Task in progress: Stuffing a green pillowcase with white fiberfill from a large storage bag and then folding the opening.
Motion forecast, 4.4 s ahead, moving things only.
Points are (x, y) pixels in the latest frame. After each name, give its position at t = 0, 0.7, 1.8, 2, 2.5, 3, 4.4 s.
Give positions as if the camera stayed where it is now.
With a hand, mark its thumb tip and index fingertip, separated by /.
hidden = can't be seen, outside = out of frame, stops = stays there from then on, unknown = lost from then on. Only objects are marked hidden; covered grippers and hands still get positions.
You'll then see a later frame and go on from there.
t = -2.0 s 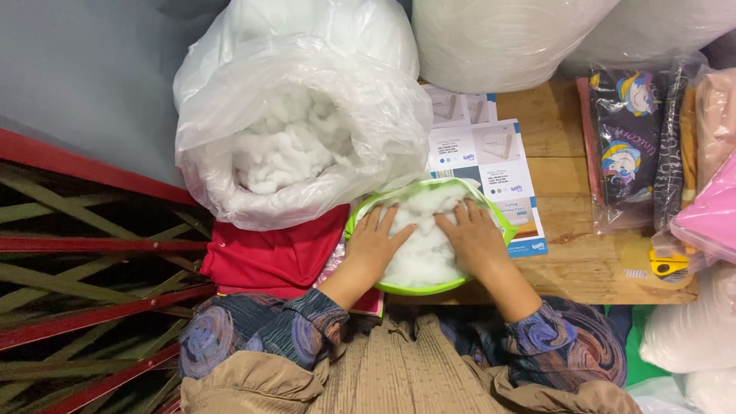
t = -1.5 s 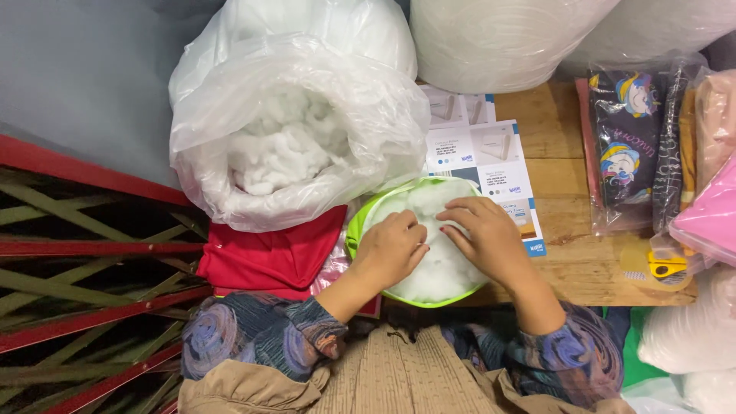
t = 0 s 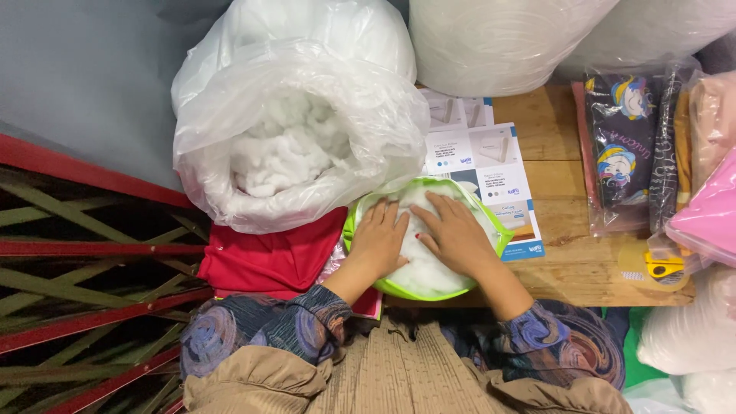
green pillowcase stuffed with fiberfill: (425, 238) (426, 238) (427, 235) (425, 240) (426, 239) (424, 237) (446, 242)
left hand: (402, 262)/(404, 213) (415, 273)/(409, 215) (411, 238)/(398, 205) (422, 230)/(423, 205) (431, 272)/(432, 217) (440, 264)/(432, 226) (500, 286)/(503, 247)
right hand: (420, 236)/(415, 208) (436, 260)/(421, 216) (421, 223)/(418, 195) (451, 231)/(435, 198) (464, 248)/(438, 212) (484, 253)/(453, 207) (529, 271)/(526, 250)

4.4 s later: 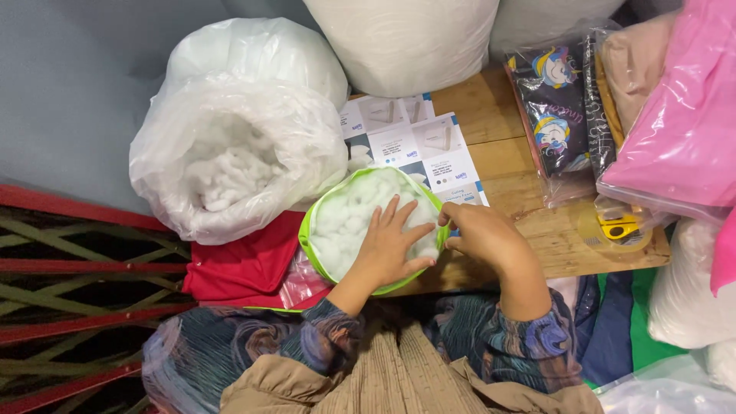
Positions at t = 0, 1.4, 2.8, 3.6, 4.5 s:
green pillowcase stuffed with fiberfill: (374, 230) (374, 251) (369, 239) (363, 247) (364, 239)
left hand: (431, 264)/(431, 228) (361, 252)/(346, 224) (415, 228)/(418, 214) (304, 236)/(302, 229) (292, 236)/(293, 238)
right hand: (452, 246)/(448, 226) (380, 249)/(376, 222) (453, 230)/(453, 223) (405, 227)/(400, 213) (333, 260)/(326, 244)

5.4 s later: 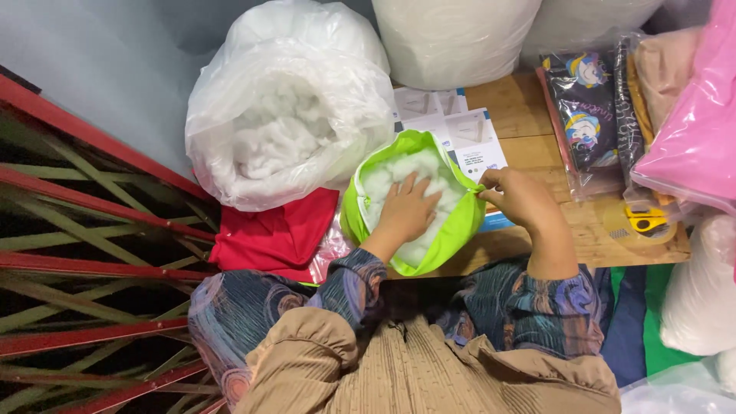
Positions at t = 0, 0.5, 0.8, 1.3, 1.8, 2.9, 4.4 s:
left hand: (432, 215)/(439, 197) (460, 187)/(465, 177) (468, 183)/(467, 181) (465, 187)/(465, 188) (450, 175)/(448, 182) (433, 206)/(450, 185) (353, 189)/(342, 179)
right hand: (482, 197)/(486, 192) (492, 185)/(489, 182) (488, 185)/(489, 182) (485, 185)/(485, 179) (490, 177)/(489, 173) (478, 189)/(475, 171) (449, 179)/(452, 161)

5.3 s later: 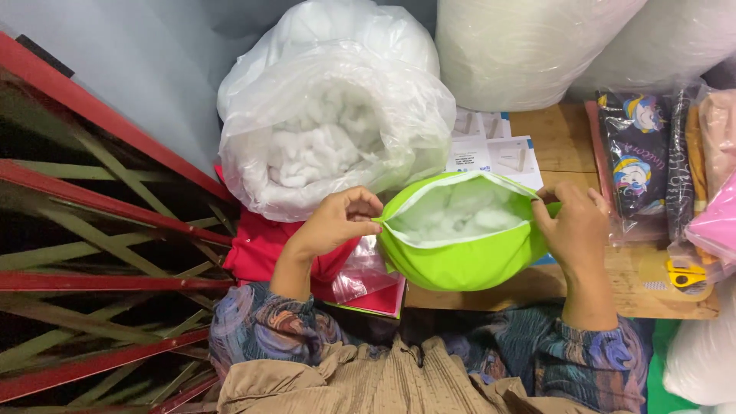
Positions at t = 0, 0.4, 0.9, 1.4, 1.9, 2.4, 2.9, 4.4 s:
green pillowcase stuffed with fiberfill: (460, 230) (459, 227) (460, 228) (470, 225) (471, 227) (469, 233) (474, 234) (479, 236)
left hand: (374, 232)/(379, 212) (366, 212)/(366, 203) (476, 250)/(486, 242) (552, 233)/(534, 215) (531, 219)/(533, 214) (496, 214)/(507, 195) (419, 217)/(430, 193) (422, 244)/(421, 221)
right hand: (539, 203)/(545, 198) (548, 202)/(552, 198) (552, 239)/(550, 219) (574, 223)/(570, 216) (571, 224)/(566, 216) (576, 213)/(573, 209) (588, 206)/(586, 201) (560, 207)/(560, 199)

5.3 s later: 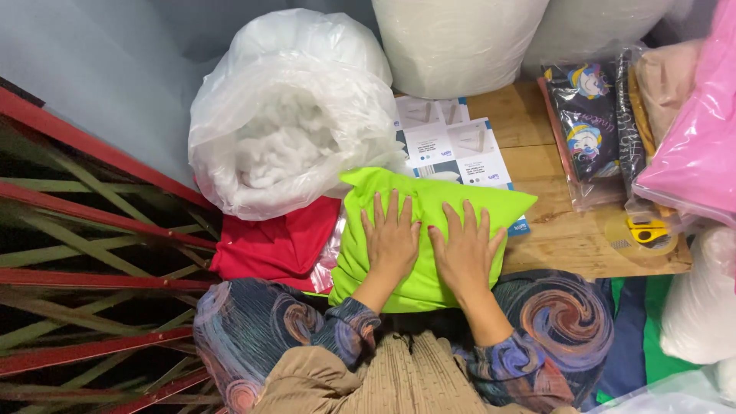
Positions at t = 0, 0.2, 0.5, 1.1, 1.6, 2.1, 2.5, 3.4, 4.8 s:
green pillowcase stuffed with fiberfill: (425, 239) (422, 243) (419, 243) (429, 253) (428, 217) (419, 220) (402, 202) (423, 197) (438, 174)
left hand: (418, 223)/(409, 199) (419, 222)/(410, 199) (420, 212)/(412, 190) (421, 238)/(407, 229) (356, 229)/(346, 211) (351, 227)/(338, 202) (363, 210)/(357, 183) (340, 210)/(348, 180) (328, 189)/(334, 160)
right hand: (433, 227)/(445, 207) (431, 227)/(448, 207) (430, 216)/(450, 195) (447, 225)/(458, 205) (460, 244)/(480, 205) (470, 216)/(491, 182) (449, 210)/(464, 186) (482, 211)/(492, 165) (510, 175)/(519, 146)

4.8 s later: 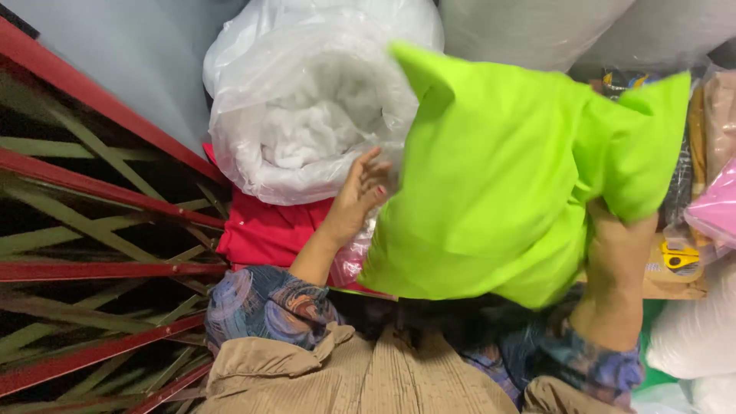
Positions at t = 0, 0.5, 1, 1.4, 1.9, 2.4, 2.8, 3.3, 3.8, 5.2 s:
green pillowcase stuffed with fiberfill: (500, 184) (482, 201) (470, 211) (456, 211) (441, 221) (445, 216) (481, 213) (477, 221) (478, 205) (451, 214)
left hand: (385, 191)/(381, 147) (390, 200)/(394, 161) (359, 153)/(371, 142) (390, 186)/(376, 158) (418, 239)/(414, 205) (398, 210)/(369, 179) (404, 226)/(410, 196) (394, 210)/(415, 194) (374, 201)/(416, 194) (428, 259)/(407, 229)
right hand: (594, 203)/(612, 171) (559, 211)/(580, 188) (564, 181)/(582, 161) (530, 191)/(560, 157) (431, 249)/(441, 213) (502, 201)/(519, 197) (548, 208)/(545, 192) (567, 227)/(565, 193) (573, 190)/(574, 173) (434, 269)/(436, 239)

